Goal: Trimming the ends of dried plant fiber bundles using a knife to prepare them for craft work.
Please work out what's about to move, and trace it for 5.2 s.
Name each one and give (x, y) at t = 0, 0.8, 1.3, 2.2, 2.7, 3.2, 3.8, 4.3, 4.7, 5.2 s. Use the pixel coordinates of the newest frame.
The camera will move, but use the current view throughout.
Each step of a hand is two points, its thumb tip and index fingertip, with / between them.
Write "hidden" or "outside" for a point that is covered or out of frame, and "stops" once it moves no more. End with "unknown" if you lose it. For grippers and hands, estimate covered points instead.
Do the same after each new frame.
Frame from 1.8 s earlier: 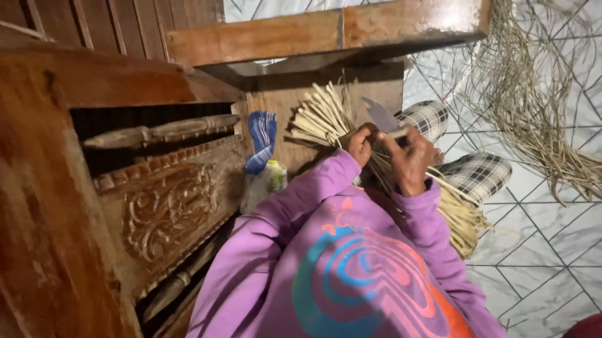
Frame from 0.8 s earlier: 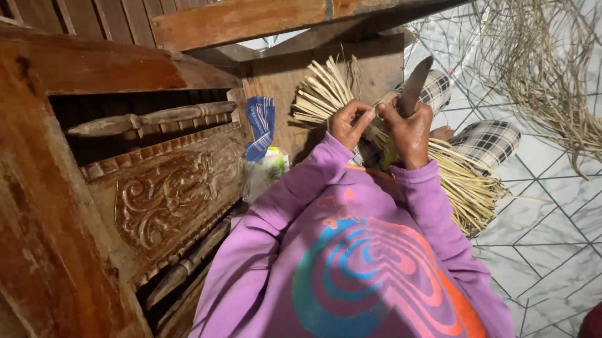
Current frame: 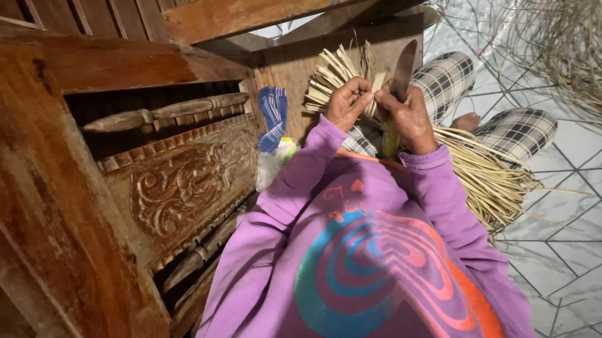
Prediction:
knife with yellow-green handle: (398, 94) (397, 95) (390, 98) (391, 123) (348, 140) (362, 113) (365, 98) (378, 96) (383, 97) (384, 100)
bundle of dried plant fibers: (414, 136) (411, 138) (411, 139) (406, 141) (407, 131) (400, 131) (395, 130) (402, 129) (407, 130) (407, 130)
left hand: (373, 95)/(373, 89) (362, 89)/(361, 87) (364, 93)/(365, 92) (282, 94)/(285, 92) (307, 95)/(305, 76) (311, 93)/(309, 79) (324, 91)/(323, 83) (354, 100)/(342, 86) (347, 91)/(346, 88) (357, 98)/(356, 93)
right hand: (377, 95)/(379, 103) (373, 99)/(377, 96) (370, 102)/(371, 107) (369, 116)/(378, 104) (339, 143)/(332, 124) (350, 117)/(348, 89) (349, 106)/(345, 94) (352, 95)/(357, 91) (356, 98)/(360, 98) (361, 94)/(368, 91)

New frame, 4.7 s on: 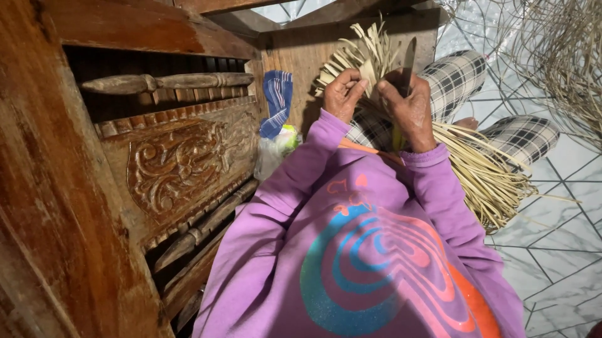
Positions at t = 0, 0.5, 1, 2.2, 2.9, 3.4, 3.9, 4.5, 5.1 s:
knife with yellow-green handle: (404, 90) (405, 92) (418, 92) (410, 104) (410, 101) (414, 90) (410, 96) (440, 90) (399, 91)
left hand: (367, 81)/(366, 78) (373, 91)/(373, 87) (382, 95)/(382, 91) (380, 94)/(380, 89) (396, 109)/(394, 105) (394, 80)/(394, 94) (385, 85)/(386, 78) (386, 62)/(381, 90) (401, 77)/(399, 78)
right hand: (377, 88)/(381, 89) (382, 84)/(390, 82) (402, 95)/(408, 85) (400, 90)/(400, 93) (398, 106)/(403, 105) (394, 100)/(405, 100) (396, 101)/(404, 104) (409, 100)/(432, 83) (382, 93)/(394, 97)

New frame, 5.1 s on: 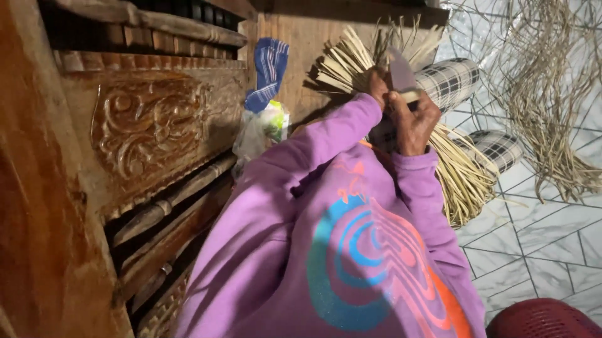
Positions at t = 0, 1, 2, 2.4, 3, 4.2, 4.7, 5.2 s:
knife with yellow-green handle: (404, 92) (387, 86) (431, 98) (422, 86) (415, 94) (435, 88) (438, 89) (429, 90)
bundle of dried plant fibers: (404, 122) (400, 107) (403, 105) (401, 107) (407, 127) (416, 130) (432, 122) (434, 123)
left hand: (395, 78)/(393, 80) (386, 58)/(383, 76) (402, 44)/(411, 64) (407, 55)/(409, 71) (406, 73)/(404, 71) (403, 100)/(398, 87) (404, 87)/(406, 86) (400, 90)/(403, 80)
right hand: (387, 90)/(398, 96) (378, 87)/(383, 95) (418, 85)/(413, 84) (403, 79)/(404, 82) (398, 89)/(400, 94) (430, 84)/(428, 85) (410, 92)/(433, 84) (411, 86)/(427, 96)

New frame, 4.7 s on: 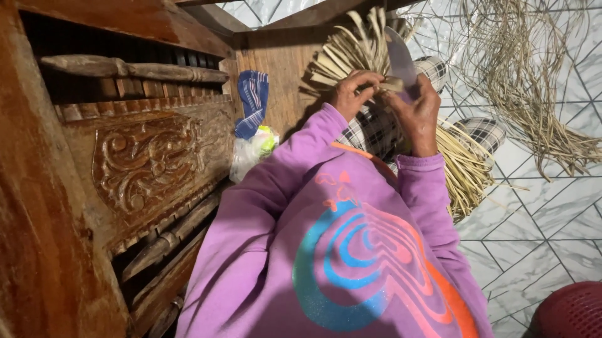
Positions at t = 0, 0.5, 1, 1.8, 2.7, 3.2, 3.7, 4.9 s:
knife with yellow-green handle: (406, 84) (398, 86) (404, 87) (392, 109) (399, 103) (464, 101) (402, 86) (393, 82)
bundle of dried plant fibers: (409, 117) (412, 118) (412, 119) (405, 123) (405, 141) (412, 134) (425, 133) (415, 135)
left hand: (377, 88)/(379, 87) (375, 92)/(376, 82) (379, 96)/(386, 86) (374, 61)/(355, 69) (361, 83)/(364, 86) (358, 67)/(371, 74) (350, 82)/(348, 75) (346, 98)/(348, 89)
right hand: (381, 91)/(401, 81) (381, 85)/(397, 92) (383, 81)/(397, 89) (373, 101)/(387, 116) (380, 95)/(393, 100) (460, 91)/(438, 93) (387, 93)/(384, 87) (379, 78)/(381, 76)

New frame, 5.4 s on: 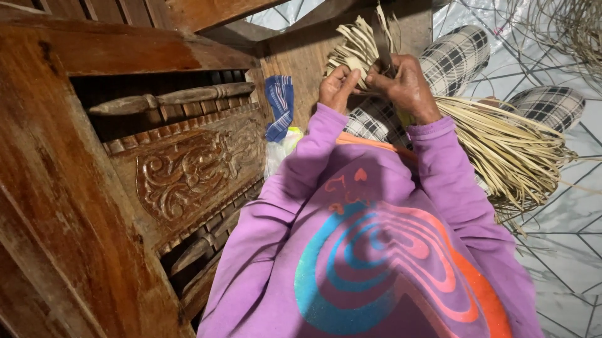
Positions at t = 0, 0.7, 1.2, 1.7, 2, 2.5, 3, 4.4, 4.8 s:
knife with yellow-green handle: (388, 64) (384, 76) (381, 75) (379, 50) (382, 61) (382, 73) (390, 50) (400, 60) (414, 70)
left hand: (357, 76)/(357, 71) (357, 78)/(358, 77) (359, 81)/(360, 79) (363, 102)/(367, 94) (351, 79)/(347, 71) (353, 77)/(351, 76) (365, 98)/(362, 100) (357, 80)/(355, 70) (355, 83)/(352, 68)
right hand: (367, 80)/(371, 82) (366, 81)/(373, 78) (365, 81)/(372, 81) (380, 59)/(376, 60) (371, 73)/(366, 67) (363, 83)/(370, 86) (382, 54)/(381, 57) (383, 76)/(389, 69) (396, 76)/(407, 69)

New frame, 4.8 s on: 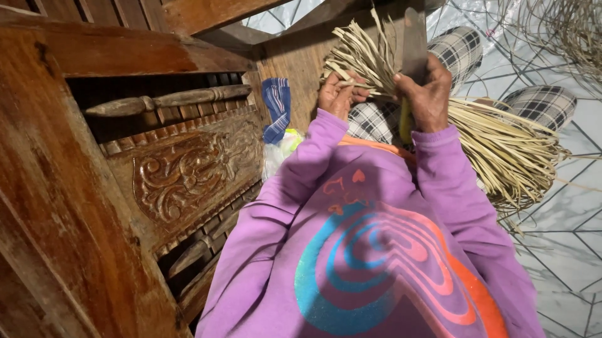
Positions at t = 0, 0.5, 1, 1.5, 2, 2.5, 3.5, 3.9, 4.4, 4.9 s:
knife with yellow-green handle: (413, 73) (415, 114) (424, 117) (416, 98) (422, 84) (417, 81) (457, 104) (401, 75) (410, 101) (421, 77)
bundle of dried plant fibers: (437, 111) (434, 110) (429, 110) (435, 112) (441, 115) (442, 115) (430, 104) (430, 106) (429, 97) (429, 99)
left hand: (353, 85)/(351, 71) (345, 81)/(341, 72) (342, 86)/(342, 86) (367, 91)/(367, 85) (396, 92)/(395, 85) (389, 61)/(386, 70) (388, 45)/(387, 71) (381, 50)/(389, 64) (381, 52)/(385, 63) (382, 41)/(392, 63)
right hand: (395, 80)/(406, 73) (399, 120)/(407, 112) (408, 119)/(410, 110) (404, 92)/(408, 85) (395, 89)/(416, 83) (401, 84)/(410, 82) (442, 100)/(447, 103) (390, 75)/(393, 72) (387, 106)/(397, 110) (402, 75)/(403, 69)

